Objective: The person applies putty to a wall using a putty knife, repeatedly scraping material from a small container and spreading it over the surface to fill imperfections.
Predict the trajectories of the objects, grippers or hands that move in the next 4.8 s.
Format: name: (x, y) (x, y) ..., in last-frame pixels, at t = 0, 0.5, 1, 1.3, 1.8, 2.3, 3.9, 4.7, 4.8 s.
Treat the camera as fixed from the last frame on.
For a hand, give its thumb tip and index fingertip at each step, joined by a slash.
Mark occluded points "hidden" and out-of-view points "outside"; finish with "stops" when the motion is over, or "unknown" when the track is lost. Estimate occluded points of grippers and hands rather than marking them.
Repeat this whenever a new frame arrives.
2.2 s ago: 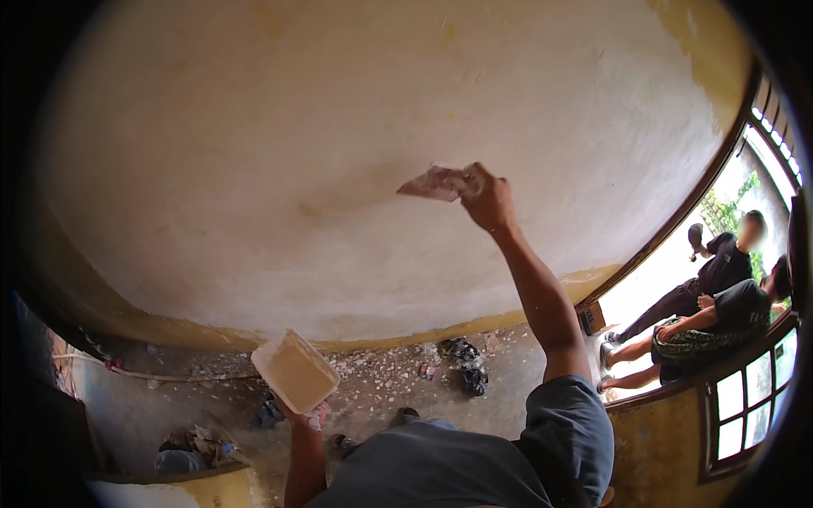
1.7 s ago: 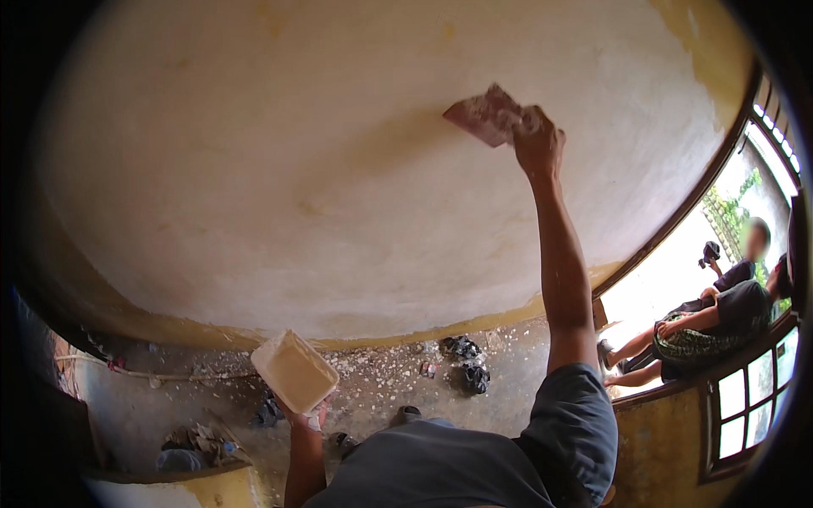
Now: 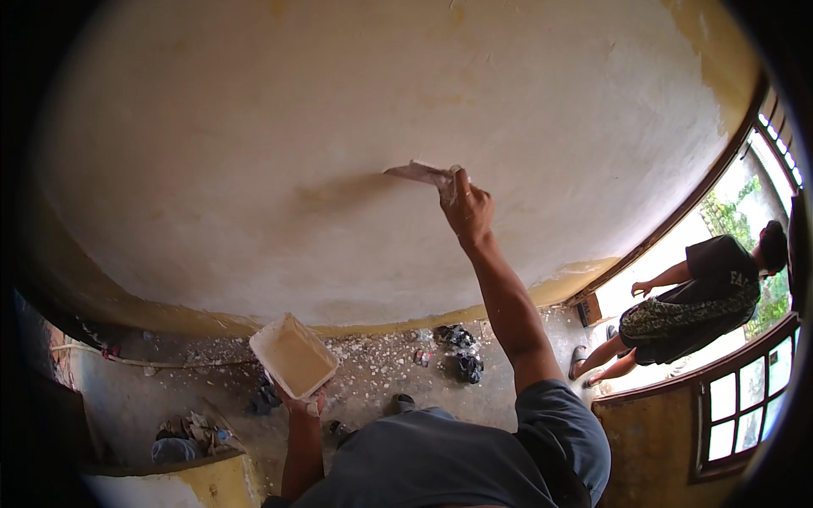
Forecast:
red putty knife: (420, 174) (546, 63) (492, 142) (518, 136) (454, 185) (504, 172) (531, 55) (456, 61) (439, 73)
right hand: (444, 179)/(455, 175) (556, 88)/(559, 96) (512, 154)/(528, 151) (536, 157)/(543, 158) (472, 194)/(484, 195) (519, 182)/(528, 185) (550, 71)/(555, 77) (486, 63)/(503, 70) (476, 73)/(493, 71)

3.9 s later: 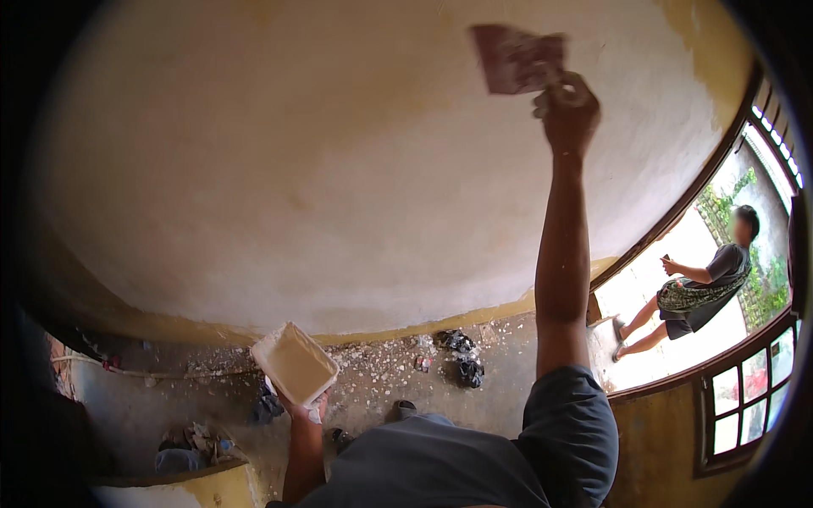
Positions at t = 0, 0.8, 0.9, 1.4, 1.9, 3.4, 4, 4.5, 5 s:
red putty knife: (518, 60) (444, 70) (428, 82) (467, 39) outside (532, 90) (425, 78) (586, 35) (492, 74)
rectangular plastic putty container: hidden (296, 362) (295, 362) (295, 362) (296, 361) (299, 360) (302, 360) (308, 353) (311, 351)
right hand: (537, 74)/(543, 80) (473, 70)/(491, 76) (464, 81)/(481, 78) (493, 43)/(516, 36) (531, 11)/(526, 30) (536, 112)/(546, 106) (436, 87)/(459, 86) (589, 36)/(593, 37) (498, 81)/(510, 81)

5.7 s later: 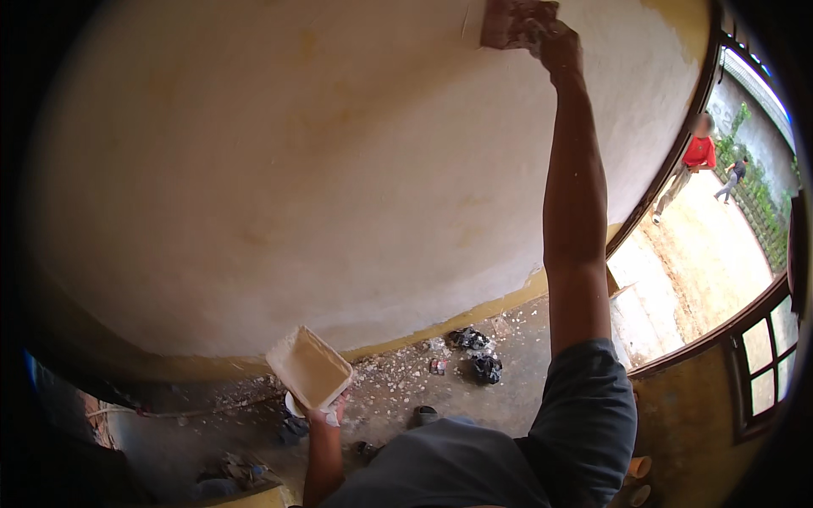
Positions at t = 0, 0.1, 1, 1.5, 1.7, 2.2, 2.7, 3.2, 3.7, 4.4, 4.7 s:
red putty knife: (514, 24) (585, 30) (483, 19) (521, 15) (399, 21) (438, 99) (461, 105) (483, 111) (536, 36) (491, 27) (539, 24)
right hand: (534, 25)/(538, 29) (585, 33)/(589, 40) (483, 56)/(475, 39) (516, 29)/(518, 30) (402, 48)/(406, 28) (469, 97)/(459, 81) outside (496, 115)/(479, 103) (538, 64)/(541, 48) (486, 50)/(481, 30) (538, 38)/(530, 20)

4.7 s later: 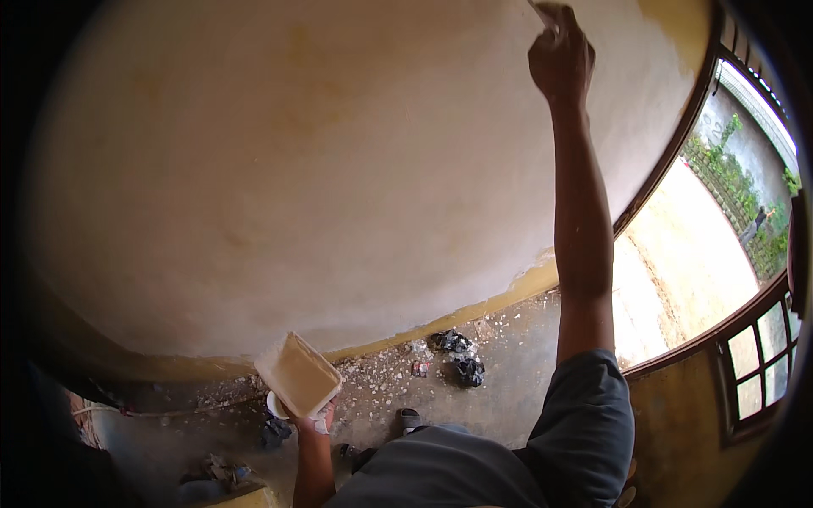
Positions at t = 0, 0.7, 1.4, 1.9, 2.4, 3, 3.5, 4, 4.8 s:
red putty knife: (544, 15) (490, 106) (340, 42) (423, 189) (409, 191) (393, 194) (391, 258) (371, 191) (370, 203)
rectangular plastic putty container: hidden (304, 372) (288, 377) (294, 370) (283, 368) (257, 375) hidden hidden hidden
right hand: (543, 31)/(535, 11) (493, 133)/(489, 108) (358, 12)/(336, 3) (432, 219)/(418, 199) outside (397, 225)/(385, 202) (390, 265)/(393, 259) (369, 179)/(380, 178) outside

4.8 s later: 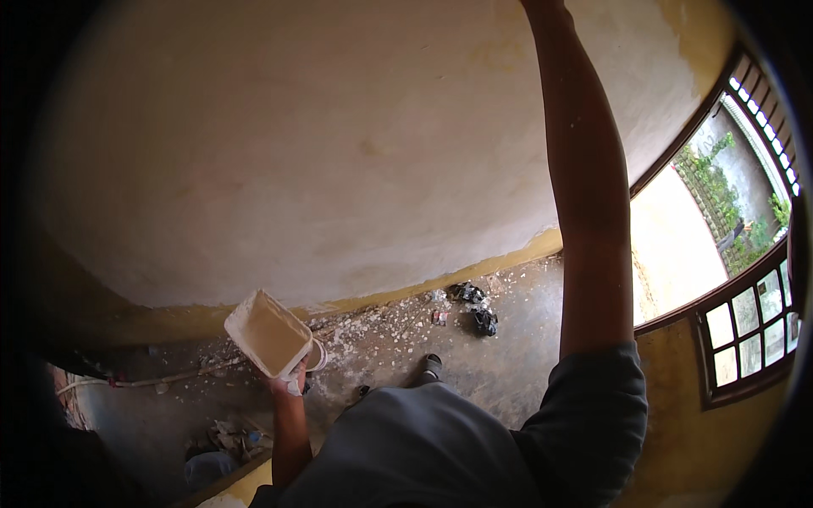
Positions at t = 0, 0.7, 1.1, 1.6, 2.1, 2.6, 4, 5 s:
red putty knife: (481, 144) (471, 152) (478, 196) (426, 171) outside outside (428, 79) (425, 67)
right hand: outside (478, 175)/(466, 164) (469, 216)/(480, 198) (422, 180)/(432, 163) outside (536, 5)/outside (443, 101)/(420, 90) (435, 79)/(416, 60)

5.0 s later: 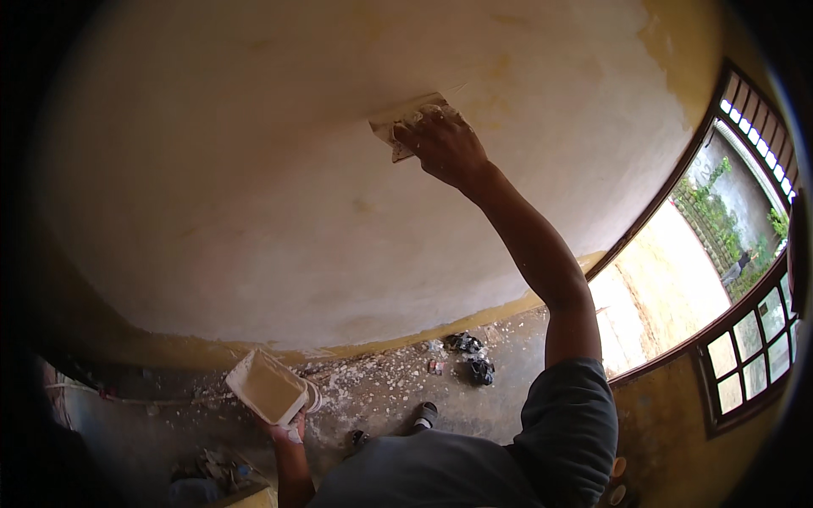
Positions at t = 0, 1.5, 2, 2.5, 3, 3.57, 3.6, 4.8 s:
red putty knife: (410, 123) (559, 78) (529, 97) (486, 57) (487, 66) (534, 53) (534, 42) (481, 112)
rectangular plastic putty container: (267, 387) (278, 379) (278, 381) (306, 370) (327, 359) (340, 356) (340, 355) (320, 363)
left hand: (250, 403)/(265, 381) (261, 393)/(274, 373) (262, 394)/(277, 374) (285, 385)/(302, 365) (310, 374)/(325, 352) (321, 370)/(334, 347) (320, 370)/(334, 348) (303, 371)/(316, 349)
right hand: (420, 135)/(402, 117) (546, 89)/(548, 93) (545, 109)/(537, 97) (505, 68)/(499, 49) (503, 93)/(486, 72) (541, 69)/(537, 38) (551, 44)/(549, 12) (471, 152)/(481, 117)

